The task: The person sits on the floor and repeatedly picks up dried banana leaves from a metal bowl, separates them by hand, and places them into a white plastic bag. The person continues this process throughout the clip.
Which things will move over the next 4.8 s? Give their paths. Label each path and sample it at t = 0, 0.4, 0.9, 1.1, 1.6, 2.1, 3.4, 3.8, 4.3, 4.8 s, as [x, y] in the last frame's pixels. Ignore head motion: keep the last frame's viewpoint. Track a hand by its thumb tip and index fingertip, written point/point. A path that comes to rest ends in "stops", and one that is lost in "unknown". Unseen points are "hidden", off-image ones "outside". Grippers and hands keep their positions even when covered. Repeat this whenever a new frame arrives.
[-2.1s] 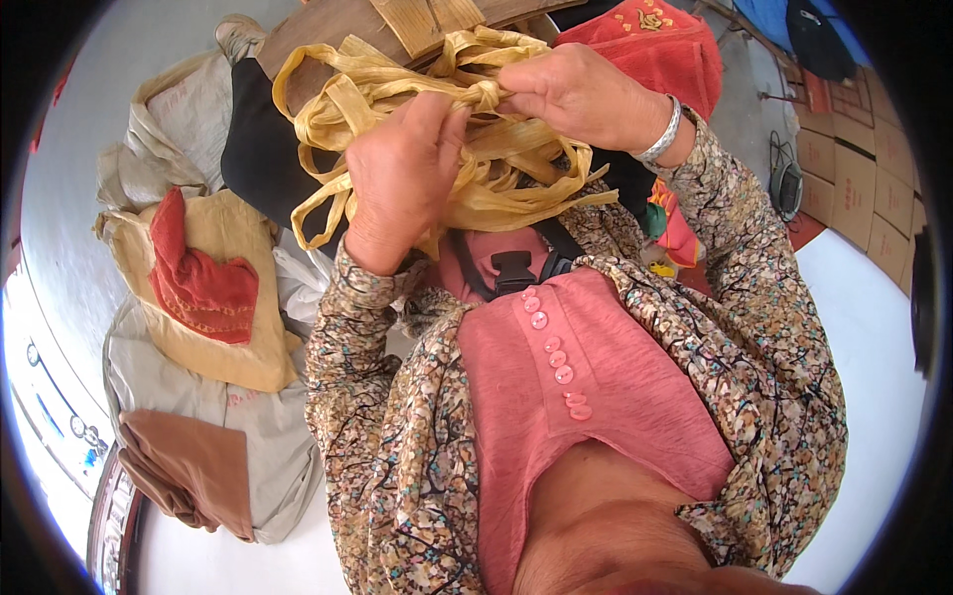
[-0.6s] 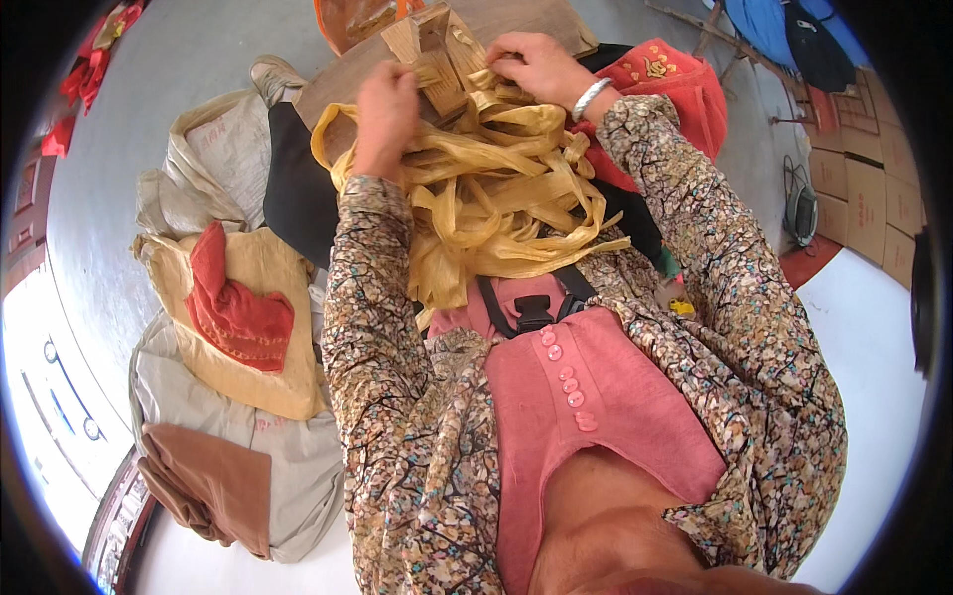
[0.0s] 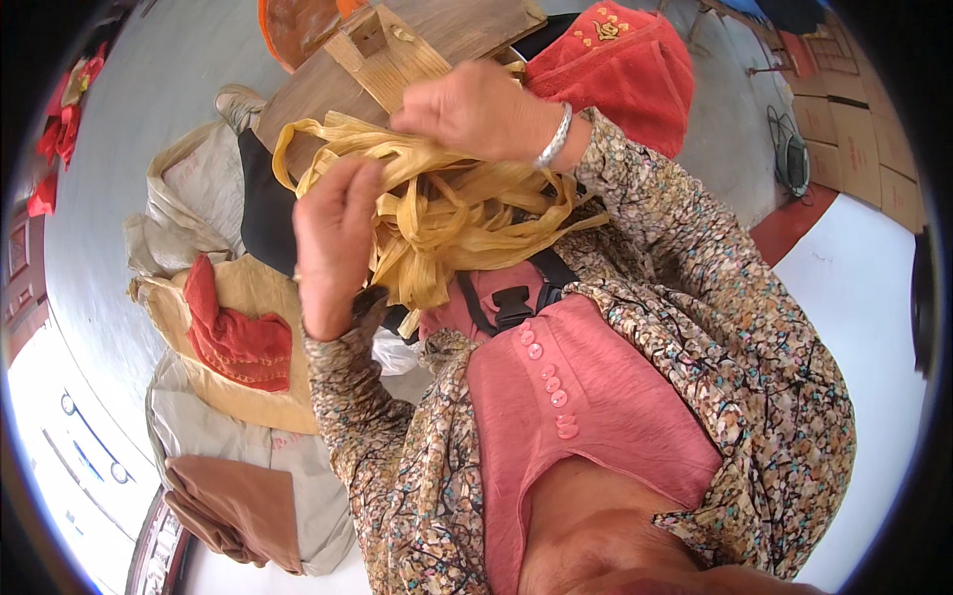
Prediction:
knotted yellow dried leaf strips: [405, 152] [427, 122] [437, 148] [454, 162] [430, 148] [447, 181] [457, 152] [481, 163] [416, 74] [335, 143]
left hand: [377, 160]/[384, 166] [429, 148]/[438, 129] [427, 179]/[418, 154] [443, 191]/[433, 161] [420, 179]/[415, 164] [440, 198]/[432, 161] [445, 181]/[436, 175] [455, 188]/[457, 192] [386, 88]/[396, 95] [315, 132]/[342, 137]
right hand: [402, 139]/[429, 135] [405, 128]/[381, 125] [428, 153]/[431, 157] [446, 164]/[453, 174] [426, 156]/[422, 151] [439, 173]/[417, 193] [484, 157]/[494, 137] [496, 174]/[494, 149] [445, 51]/[442, 50] [428, 109]/[402, 85]

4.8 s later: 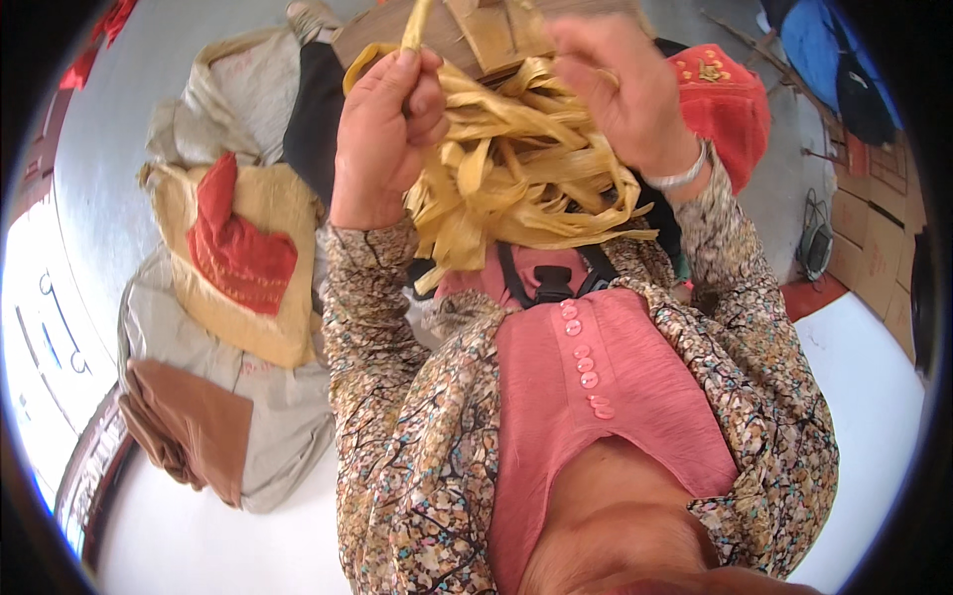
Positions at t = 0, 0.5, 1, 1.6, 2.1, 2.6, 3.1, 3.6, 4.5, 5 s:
knotted yellow dried leaf strips: [432, 71] [449, 93] [481, 92] [475, 104] [465, 96] [472, 103] [496, 126] [500, 152] [532, 120] [524, 32]
left hand: [415, 54]/[441, 69] [434, 86]/[449, 86] [469, 110]/[465, 96] [471, 111]/[471, 86] [443, 90]/[430, 84] [467, 121]/[464, 111] [463, 137]/[473, 137] [499, 172]/[475, 181] [519, 123]/[514, 116] [487, 32]/[495, 31]
right hand: [546, 75]/[531, 42] [469, 119]/[460, 108] [484, 74]/[485, 72] [483, 98]/[469, 95] [484, 96]/[456, 98] [495, 101]/[486, 100] [536, 135]/[517, 113] [520, 169]/[502, 139] [555, 124]/[566, 113] [553, 24]/[550, 27]

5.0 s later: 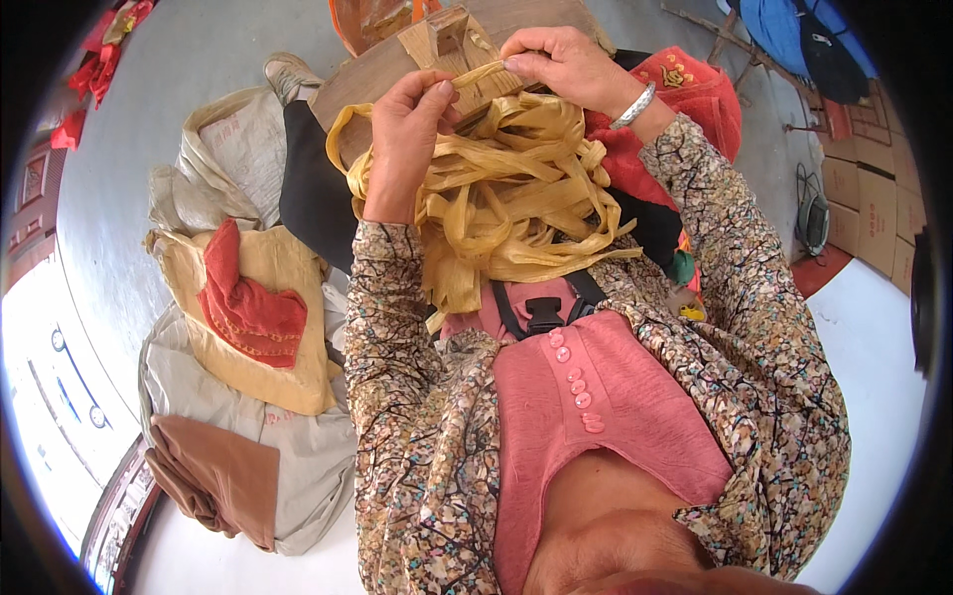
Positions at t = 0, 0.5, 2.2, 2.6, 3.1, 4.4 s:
knotted yellow dried leaf strips: [479, 77] [482, 89] [522, 174] [532, 235] [510, 138] [493, 97]
left hand: [445, 85]/[453, 81] [451, 85]/[444, 86] [526, 185]/[514, 178] [514, 256]/[517, 239] [502, 156]/[500, 149] [434, 94]/[432, 97]
right hand: [505, 65]/[504, 67] [502, 65]/[504, 59] [535, 193]/[553, 184] [553, 246]/[565, 235] [522, 129]/[502, 114] [531, 59]/[522, 53]

